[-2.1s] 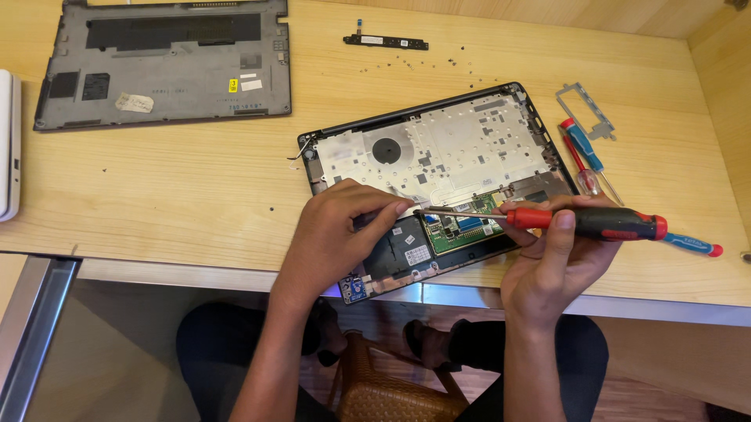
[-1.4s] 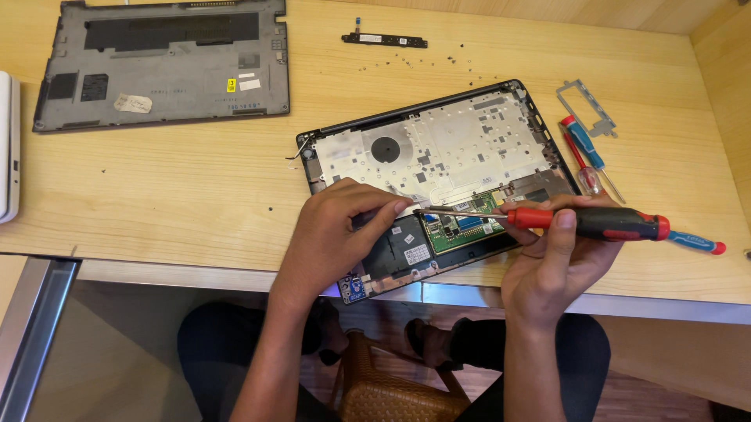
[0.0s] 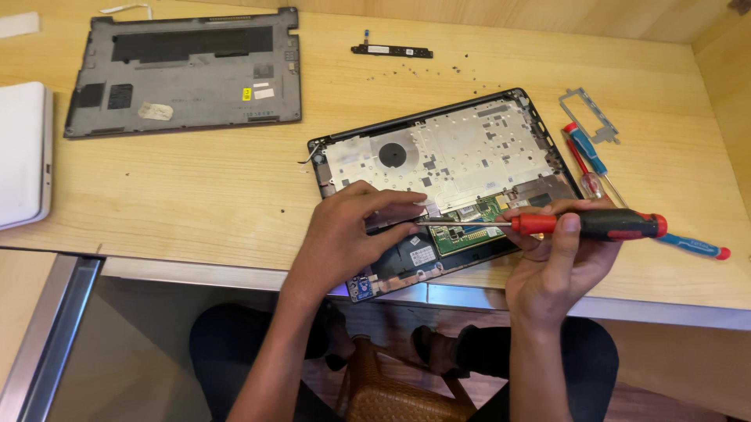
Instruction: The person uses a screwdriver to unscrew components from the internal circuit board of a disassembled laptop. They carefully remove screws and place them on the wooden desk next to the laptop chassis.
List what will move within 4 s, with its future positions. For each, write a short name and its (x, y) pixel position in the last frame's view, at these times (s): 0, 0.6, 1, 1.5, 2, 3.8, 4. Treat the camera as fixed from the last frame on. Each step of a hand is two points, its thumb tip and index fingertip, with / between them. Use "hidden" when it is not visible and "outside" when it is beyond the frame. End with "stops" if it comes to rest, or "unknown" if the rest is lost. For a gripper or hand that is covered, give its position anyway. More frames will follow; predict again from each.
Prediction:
large red and black screwdriver: (563, 224) (558, 218) (554, 216) (553, 219) (555, 222) (598, 382) (601, 387)
tiny black screw: hidden hidden hidden hidden hidden (362, 317) (371, 300)
left hand: (416, 231)/(423, 198) (402, 210)/(403, 201) (270, 193)/(263, 191) (354, 84)/(359, 75) (416, 63)/(420, 58) (348, 304)/(371, 318) (356, 289)/(377, 304)
right hand: (568, 215)/(585, 208) (572, 207)/(591, 199) (568, 204)/(580, 201) (564, 208)/(577, 205) (561, 213)/(573, 208) (689, 353)/(608, 376) outside/(738, 394)

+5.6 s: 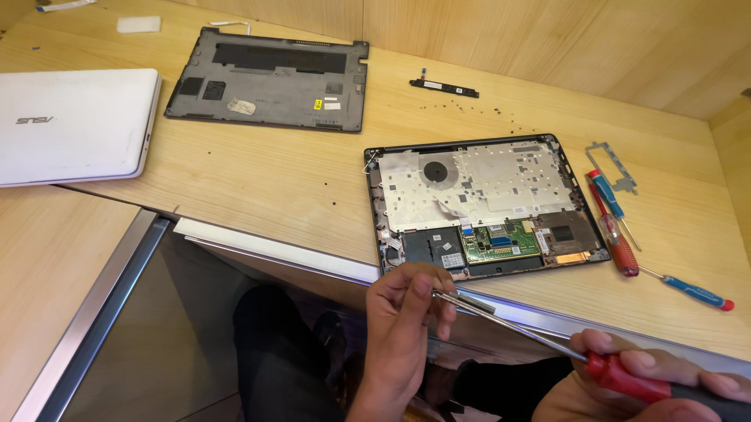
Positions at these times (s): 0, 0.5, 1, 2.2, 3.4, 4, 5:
large red and black screwdriver: (610, 372) (619, 361) (628, 350) (547, 182) (550, 172) (510, 149) (528, 170)
tiny black screw: (433, 291) (428, 297) hidden (451, 221) hidden hidden hidden
left hand: (425, 278)/(440, 294) (421, 285)/(436, 296) (415, 274)/(448, 244) (430, 248)/(437, 227) (564, 182)/(576, 135) (573, 136)/(566, 139) (612, 161)/(607, 161)

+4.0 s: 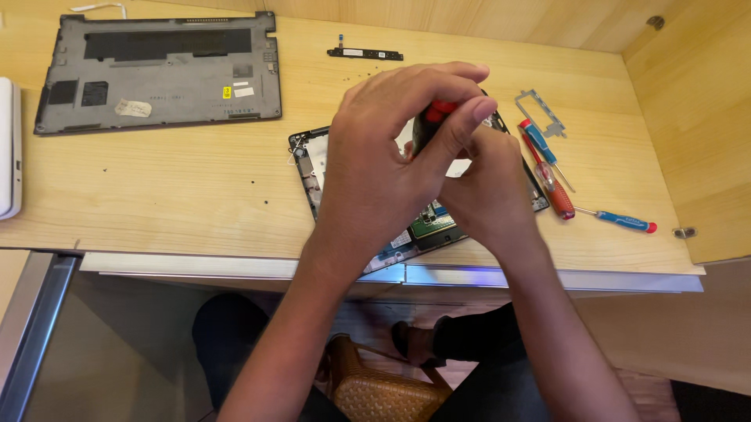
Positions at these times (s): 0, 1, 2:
large red and black screwdriver: (429, 127) (453, 146) (445, 132)
left hand: (486, 109)/(480, 113) (531, 130)/(527, 128) (517, 95)/(496, 118)
right hand: (421, 163)/(426, 152) (446, 161)/(444, 143) (440, 162)/(440, 163)

